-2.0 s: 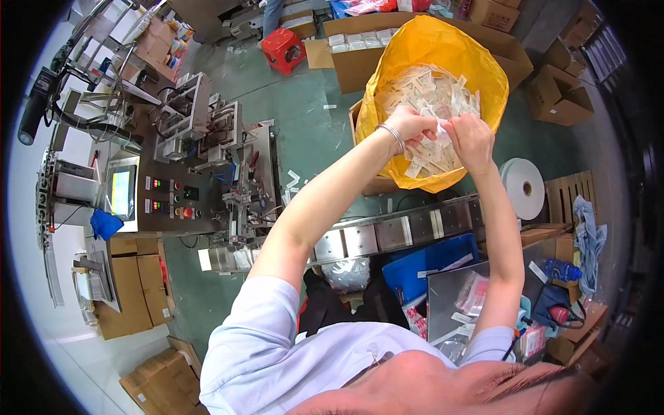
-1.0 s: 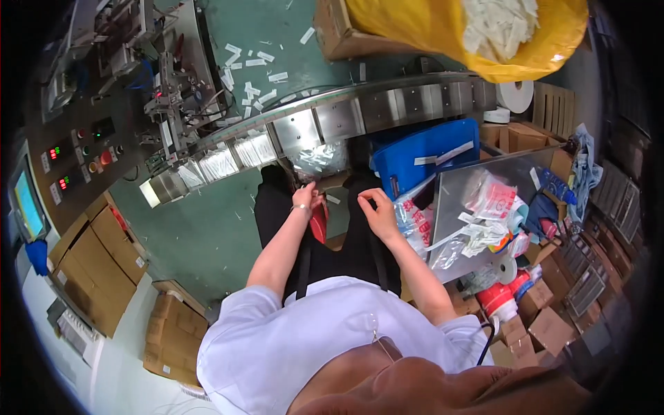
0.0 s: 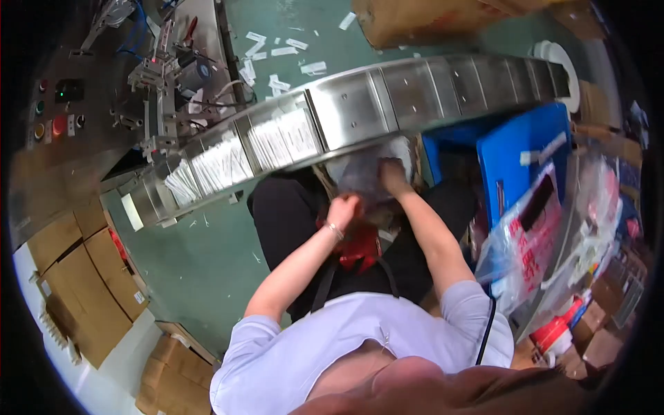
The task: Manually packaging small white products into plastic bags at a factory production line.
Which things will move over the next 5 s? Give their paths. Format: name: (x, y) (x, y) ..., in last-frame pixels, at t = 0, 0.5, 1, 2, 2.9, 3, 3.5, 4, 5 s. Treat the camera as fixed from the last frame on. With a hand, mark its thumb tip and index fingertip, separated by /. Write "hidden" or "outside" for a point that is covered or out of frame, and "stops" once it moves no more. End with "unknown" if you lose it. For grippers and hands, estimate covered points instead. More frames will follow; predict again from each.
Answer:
clear zip bag: (365, 178) (357, 207) (351, 225) (355, 213) stops
bundle of white sachets: (282, 140) (282, 140) (273, 138) (285, 124) (392, 227) (395, 227) (384, 236) (383, 234) (419, 232)
left hand: (359, 196)/(361, 197) (366, 202)/(367, 195) (361, 216)/(353, 201) (226, 132)/(252, 128) (358, 221)/(387, 197) (361, 226)/(385, 200) (378, 217)/(380, 199) (382, 216)/(375, 193) (393, 232)/(392, 227)
right hand: (380, 166)/(381, 158) (367, 224)/(364, 202) (269, 139)/(305, 104) (283, 130)/(293, 94) (370, 243)/(407, 198) (368, 245)/(402, 201) (361, 246)/(389, 215) (360, 243)/(386, 214) (397, 241)/(412, 205)

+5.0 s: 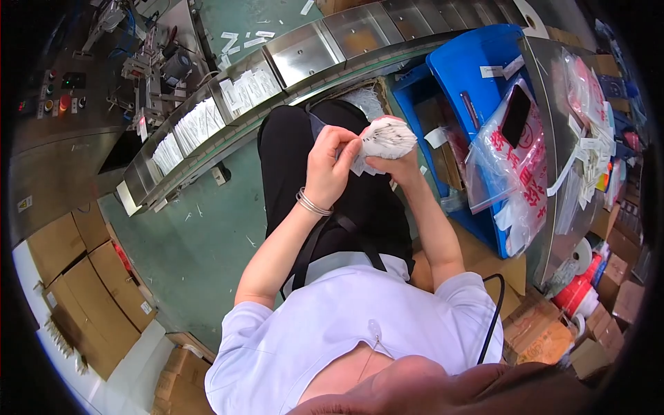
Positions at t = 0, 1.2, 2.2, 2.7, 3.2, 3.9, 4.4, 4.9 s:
clear zip bag: (316, 124) (323, 132) (314, 132) (325, 135) (326, 127) (343, 163) stops
bundle of white sachets: (385, 140) (345, 154) (331, 147) (348, 155) (327, 143) (347, 170) stops
left hand: (358, 144)/(357, 141) (336, 158)/(338, 161) (331, 154)/(327, 149) (337, 156)/(327, 151) (348, 177)/(355, 144) (245, 110)/(230, 104) (242, 108)/(228, 104) (249, 104)/(233, 101)
right hand: (369, 161)/(377, 123) (343, 164)/(343, 140) (336, 159)/(330, 144) (389, 141)/(357, 119) (349, 159)/(351, 128) (245, 94)/(284, 69) (237, 96)/(261, 90) (230, 101)/(233, 101)

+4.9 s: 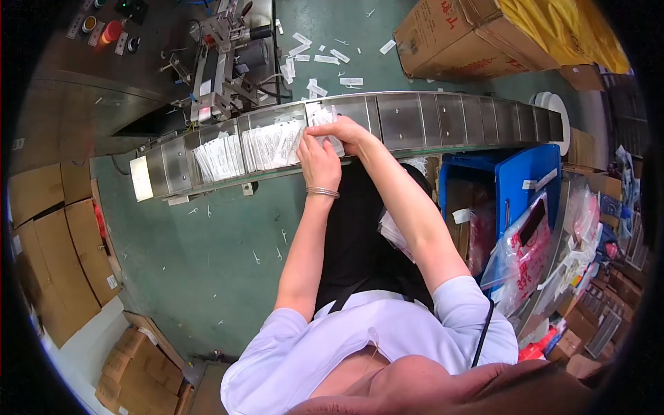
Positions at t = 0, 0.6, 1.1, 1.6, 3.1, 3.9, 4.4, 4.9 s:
clear zip bag: (394, 230) (394, 230) (394, 230) (394, 230) (390, 202) (388, 196) (398, 203) (405, 194)
bundle of white sachets: (393, 230) (393, 230) (393, 230) (393, 230) (388, 189) (385, 183) (393, 186) (397, 177)
bundle of white sachets: (324, 124) (454, 138) (527, 189) (519, 185) (424, 235) (399, 206) (413, 223) (413, 212)
left hand: (329, 141)/(310, 129) (445, 167)/(447, 148) (534, 172)/(533, 175) (528, 164)/(525, 171) (396, 222)/(393, 218) (398, 226)/(396, 226) (398, 219)/(398, 218) (408, 218)/(417, 202)
right hand: (312, 131)/(310, 129) (449, 144)/(444, 131) (511, 187)/(529, 178) (501, 191)/(529, 179) (417, 243)/(433, 222) (400, 214)/(408, 205) (410, 231)/(421, 212) (423, 209)/(422, 196)

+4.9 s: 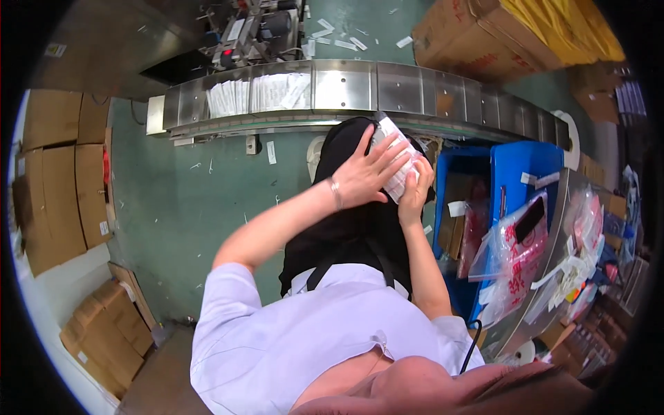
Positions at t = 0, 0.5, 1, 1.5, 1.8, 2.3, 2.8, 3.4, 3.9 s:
clear zip bag: (395, 156) (406, 160) (379, 201) (374, 200) (375, 198) (378, 198) (381, 200) (401, 201) (386, 193)
bundle of white sachets: (390, 141) (404, 157) (378, 196) (375, 201) (376, 200) (378, 199) (381, 200) (401, 201) (385, 192)
bundle of white sachets: (400, 171) (411, 165) (380, 206) (380, 207) (383, 210) (382, 204) (381, 200) (405, 204) (390, 197)
single white sachet: (272, 153) (272, 153) (272, 153) (269, 159) (267, 164) (264, 171) hidden hidden hidden
left hand: (394, 176)/(404, 156) (424, 216)/(441, 192) (367, 207)/(366, 190) (260, 164)/(261, 165) (274, 177)/(273, 177) (259, 164)/(254, 166) (363, 204)/(366, 168) (392, 213)/(400, 182) (373, 195)/(378, 189)
right hand: (412, 172)/(413, 162) (440, 179)/(455, 159) (388, 215)/(401, 187) (386, 226)/(399, 199) (387, 228)/(402, 204) (388, 222)/(404, 198) (394, 204)/(404, 183) (425, 210)/(422, 206) (386, 213)/(388, 207)

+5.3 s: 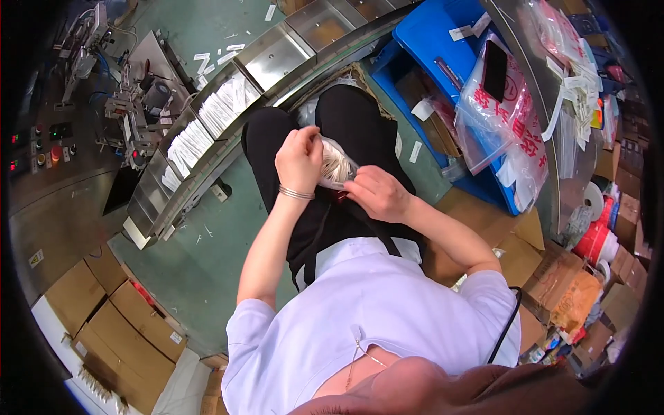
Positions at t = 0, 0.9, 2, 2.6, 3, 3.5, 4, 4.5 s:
clear zip bag: (334, 166) (341, 140) (342, 131) (344, 131) (344, 124) (351, 128) (354, 134) (359, 140)
bundle of white sachets: (334, 166) (341, 140) (342, 131) (342, 131) (343, 127) (349, 137) stops
bundle of white sachets: (334, 166) (341, 140) (342, 131) (342, 131) (343, 127) (349, 137) stops
left hand: (321, 140)/(317, 131) (328, 102)/(326, 101) (357, 163)/(371, 157) (358, 163)/(373, 156) (359, 150)/(371, 147) (365, 160)/(374, 156) (369, 162)/(377, 167) (389, 171)/(396, 176)
right hand: (357, 196)/(356, 186) (357, 169)/(360, 167) (361, 162)/(368, 163) (356, 147)/(361, 145) (364, 140)/(366, 140) (363, 145)/(366, 144) (354, 108)/(358, 108) (380, 104)/(380, 103)

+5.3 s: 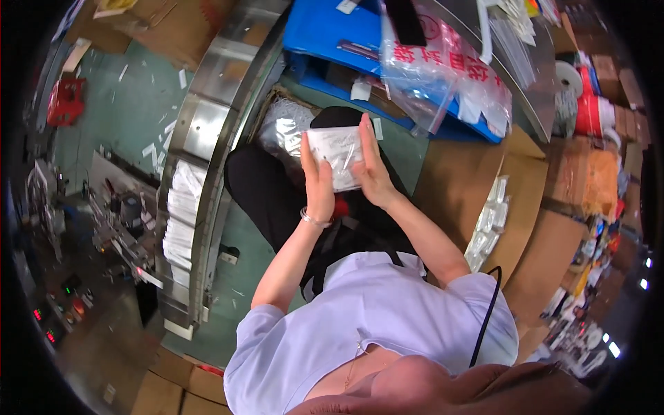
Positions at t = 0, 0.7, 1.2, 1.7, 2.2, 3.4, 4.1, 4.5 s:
clear zip bag: (336, 157) (495, 213) (493, 184) hidden hidden hidden hidden hidden
bundle of white sachets: (336, 157) (495, 213) (493, 184) hidden hidden hidden hidden hidden
bundle of white sachets: (336, 157) (495, 213) (493, 184) hidden hidden hidden hidden hidden
clear zip bag: hidden hidden hidden hidden hidden (329, 131) (336, 162) (312, 172)
left hand: (328, 158)/(307, 134) (456, 202)/(455, 184) (324, 149)/(321, 144) (288, 181)/(286, 163) (279, 159)/(273, 164) (308, 133)/(303, 132) (334, 163)/(329, 167) (310, 194)/(310, 198)
right hand: (355, 165)/(368, 120) (496, 221)/(499, 220) (491, 186)/(501, 185) (504, 213)/(513, 212) (505, 185)/(505, 183) (329, 149)/(342, 143) (328, 178)/(325, 175) (321, 201)/(322, 197)

